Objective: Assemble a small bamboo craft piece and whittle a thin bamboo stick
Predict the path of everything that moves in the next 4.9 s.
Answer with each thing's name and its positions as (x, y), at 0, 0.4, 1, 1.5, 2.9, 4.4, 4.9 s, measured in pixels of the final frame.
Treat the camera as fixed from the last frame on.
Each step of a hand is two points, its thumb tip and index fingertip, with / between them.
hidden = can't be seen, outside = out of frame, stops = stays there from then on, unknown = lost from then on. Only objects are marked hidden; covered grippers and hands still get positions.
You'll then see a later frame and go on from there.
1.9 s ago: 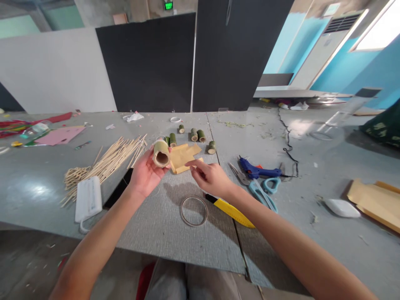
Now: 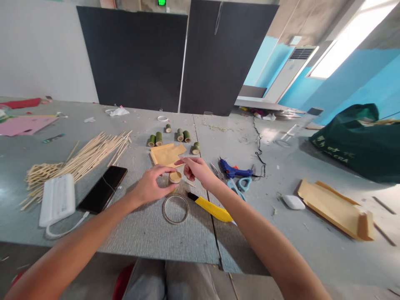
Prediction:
short bamboo tube with paper-covered end: (175, 179) (173, 181) (165, 187) stops
left hand: (177, 186)/(177, 171) (173, 189)/(178, 172) (161, 195)/(179, 172) (161, 163)/(168, 168) (169, 165)/(171, 172) stops
right hand: (180, 156)/(174, 165) (182, 182)/(172, 174) (175, 186)/(172, 186) (176, 168)/(172, 171) (167, 178)/(166, 177) (165, 179)/(167, 184) (166, 180)/(166, 181)

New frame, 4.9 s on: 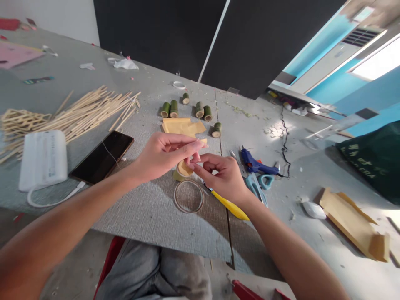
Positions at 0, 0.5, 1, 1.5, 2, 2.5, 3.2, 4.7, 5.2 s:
right hand: (190, 164)/(186, 165) (191, 166)/(187, 168) (191, 165)/(190, 169) (191, 165)/(190, 168) (191, 166)/(192, 172) (190, 164)/(192, 169) (191, 164)/(192, 169) (185, 164)/(191, 172) (185, 164)/(186, 167)

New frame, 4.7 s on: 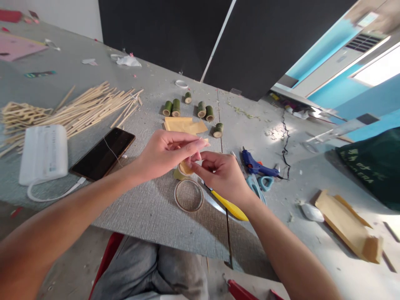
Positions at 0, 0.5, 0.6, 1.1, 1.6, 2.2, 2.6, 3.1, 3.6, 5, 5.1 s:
tiny thin stick: (197, 162) (198, 161) (198, 161) hidden hidden hidden hidden hidden (190, 161) stops
left hand: (207, 144)/(207, 150) (206, 144)/(207, 151) (206, 143)/(206, 152) (201, 136)/(202, 145) (197, 138)/(195, 147) (173, 140)/(166, 144) (179, 168)/(192, 155) (182, 160)/(186, 158) (185, 159)/(186, 159) (188, 165)/(185, 163) (187, 164)/(185, 163)
right hand: (187, 163)/(193, 171) (186, 163)/(187, 166) (187, 164)/(187, 166) (195, 160)/(190, 159) (191, 161)/(187, 161) (189, 178)/(184, 163) (182, 182)/(189, 162) (182, 180)/(187, 170) (195, 168)/(189, 166) (195, 166)/(190, 168) (193, 165)/(190, 167)

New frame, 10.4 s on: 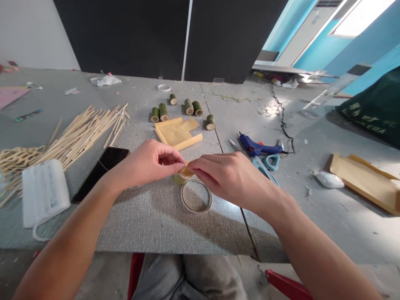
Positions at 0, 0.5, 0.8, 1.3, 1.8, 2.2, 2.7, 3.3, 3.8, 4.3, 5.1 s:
right hand: (198, 169)/(191, 173) (198, 167)/(190, 171) (198, 165)/(191, 169) (197, 166)/(190, 170) (196, 165)/(190, 168) (197, 164)/(191, 166) (194, 165)/(191, 167) (188, 166)/(188, 171) (189, 164)/(189, 168) stops

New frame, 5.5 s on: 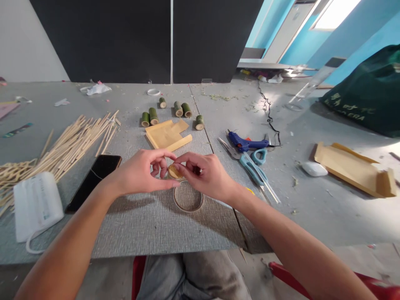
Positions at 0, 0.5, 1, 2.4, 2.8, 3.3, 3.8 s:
left hand: (179, 181)/(177, 161) (179, 181)/(175, 165) (179, 181)/(175, 165) (180, 182)/(175, 166) (178, 184)/(176, 168) stops
right hand: (176, 166)/(176, 167) (178, 166)/(177, 166) (180, 166)/(179, 168) (182, 167)/(181, 169) (182, 169)/(182, 170) stops

